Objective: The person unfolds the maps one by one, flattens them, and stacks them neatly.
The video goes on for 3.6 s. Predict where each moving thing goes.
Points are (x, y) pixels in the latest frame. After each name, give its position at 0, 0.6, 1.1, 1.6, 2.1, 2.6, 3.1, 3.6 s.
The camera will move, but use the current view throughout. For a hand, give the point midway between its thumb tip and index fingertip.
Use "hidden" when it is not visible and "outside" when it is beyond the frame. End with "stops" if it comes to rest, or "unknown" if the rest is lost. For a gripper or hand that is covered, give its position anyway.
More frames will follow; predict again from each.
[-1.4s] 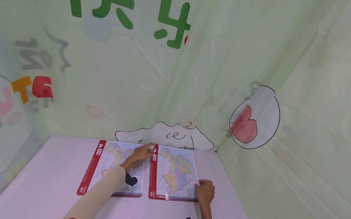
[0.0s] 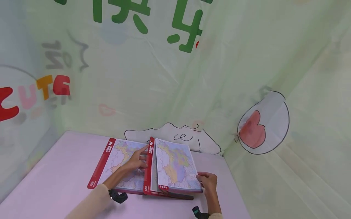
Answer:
red-edged folding map: (172, 168) (161, 166) (165, 166) (169, 169) stops
red-edged folding map: (121, 164) (121, 164) (121, 164) (121, 164) (121, 164) (121, 164) (121, 164) (93, 181)
left hand: (157, 155) (134, 152) (120, 152) (116, 154) (117, 154) (116, 154) (116, 144) (119, 145)
right hand: (206, 174) (207, 170) (222, 175) (237, 180) (240, 185) (242, 187) (181, 169) (172, 177)

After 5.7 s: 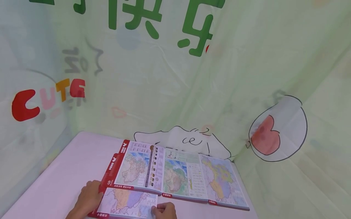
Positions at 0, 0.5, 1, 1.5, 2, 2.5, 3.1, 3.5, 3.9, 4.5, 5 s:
red-edged folding map: (127, 196) (129, 195) (129, 193) (128, 196) (133, 201) (139, 203) (150, 173) (153, 166) (152, 166) (151, 166) (156, 167)
left hand: (112, 190) (109, 187) (109, 181) (107, 186) (102, 195) (105, 201) (132, 170) (136, 164) stops

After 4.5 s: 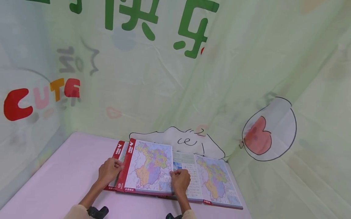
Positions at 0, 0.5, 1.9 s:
red-edged folding map: (146, 166) (151, 167) (175, 175)
left hand: (131, 166) (130, 165) (118, 163)
right hand: (180, 172) (187, 171) (246, 186)

